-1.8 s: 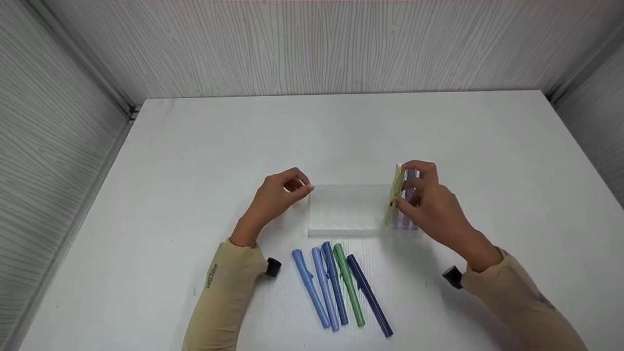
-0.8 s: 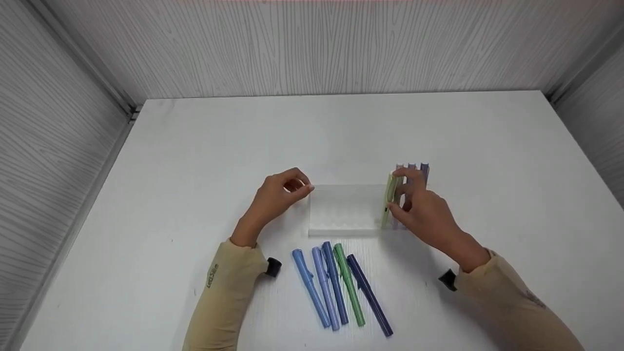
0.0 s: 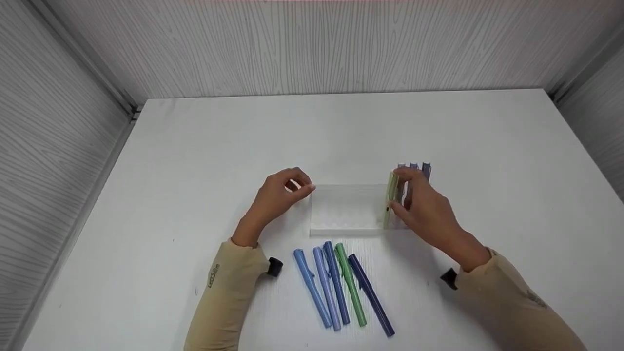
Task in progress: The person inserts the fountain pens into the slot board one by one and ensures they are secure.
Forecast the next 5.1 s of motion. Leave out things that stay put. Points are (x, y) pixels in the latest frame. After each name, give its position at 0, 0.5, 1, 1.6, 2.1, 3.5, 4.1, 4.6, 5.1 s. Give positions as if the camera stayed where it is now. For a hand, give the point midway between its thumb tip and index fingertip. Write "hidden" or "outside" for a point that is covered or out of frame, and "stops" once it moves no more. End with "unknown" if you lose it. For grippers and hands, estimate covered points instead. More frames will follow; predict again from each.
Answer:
navy fountain pen: (371, 294) (371, 294) (371, 294) (371, 294) (371, 294) (372, 295) (373, 296) (376, 284) (373, 260)
right hand: (389, 185) (388, 181) (384, 190) (370, 218) (360, 242) (348, 266) (349, 267) (355, 256) (358, 233)

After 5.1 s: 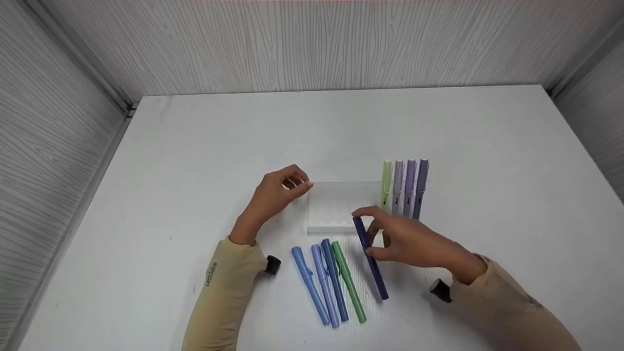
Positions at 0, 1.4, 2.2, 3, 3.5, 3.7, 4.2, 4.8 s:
navy fountain pen: (371, 257) (376, 198) (376, 194) (375, 197) (373, 191) stops
right hand: (355, 230) (375, 179) (374, 177) (372, 179) (375, 174) (374, 179) (363, 198) (345, 225)

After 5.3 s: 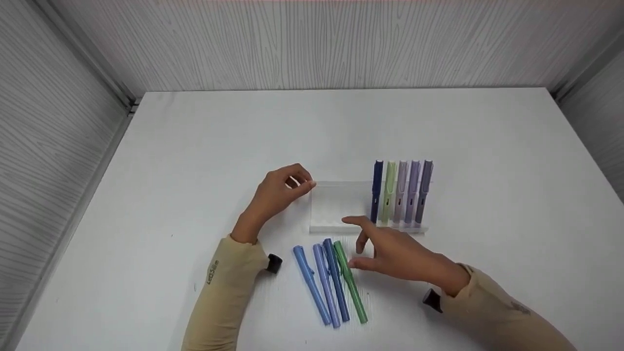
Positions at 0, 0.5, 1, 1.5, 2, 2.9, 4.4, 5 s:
green fountain pen: (351, 282) (351, 282) (352, 282) (352, 282) (354, 282) (358, 269) (365, 210) (367, 194)
right hand: (342, 238) (335, 252) (335, 254) (336, 252) (336, 254) (342, 240) (362, 189) (367, 177)

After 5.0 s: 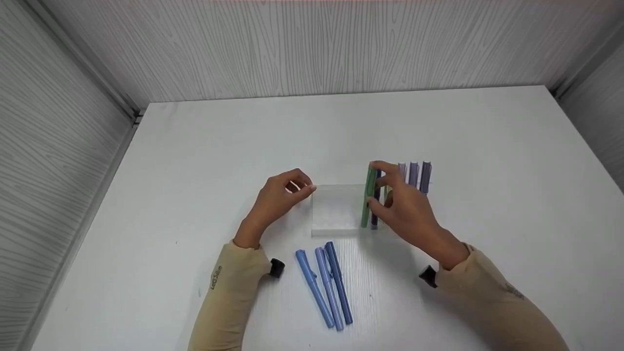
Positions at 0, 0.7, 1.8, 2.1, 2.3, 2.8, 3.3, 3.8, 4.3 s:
right hand: (366, 179) (365, 181) (362, 181) (361, 179) (361, 178) (362, 183) (350, 204) (337, 224) (330, 238)

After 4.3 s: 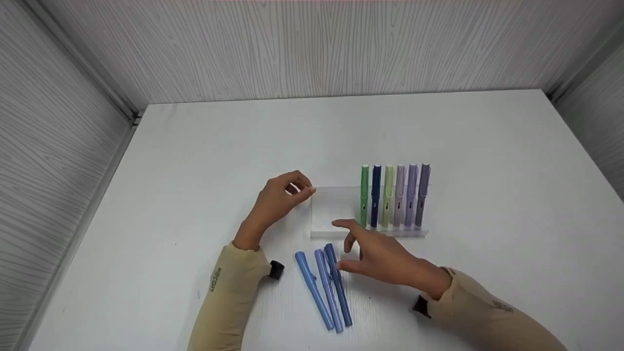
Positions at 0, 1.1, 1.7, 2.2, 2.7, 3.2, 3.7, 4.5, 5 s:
steel blue fountain pen: (338, 285) (339, 285) (341, 284) (345, 283) (348, 272) (350, 247) (353, 224) (355, 199) (356, 196)
right hand: (330, 240) (325, 256) (326, 256) (327, 258) (330, 243) (335, 219) (342, 198) (353, 179) (354, 178)

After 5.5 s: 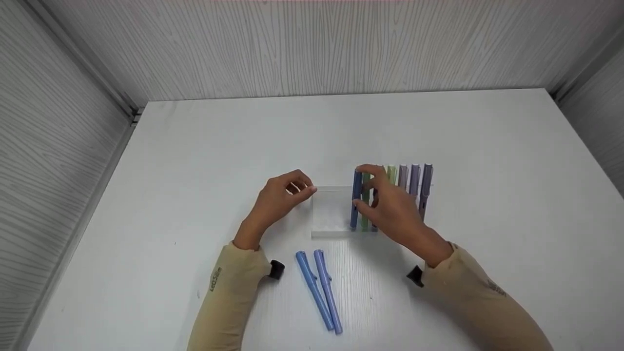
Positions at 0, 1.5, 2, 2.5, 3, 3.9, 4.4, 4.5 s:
right hand: (352, 182) (353, 180) (342, 203) (328, 234) (322, 254) (319, 261) stops

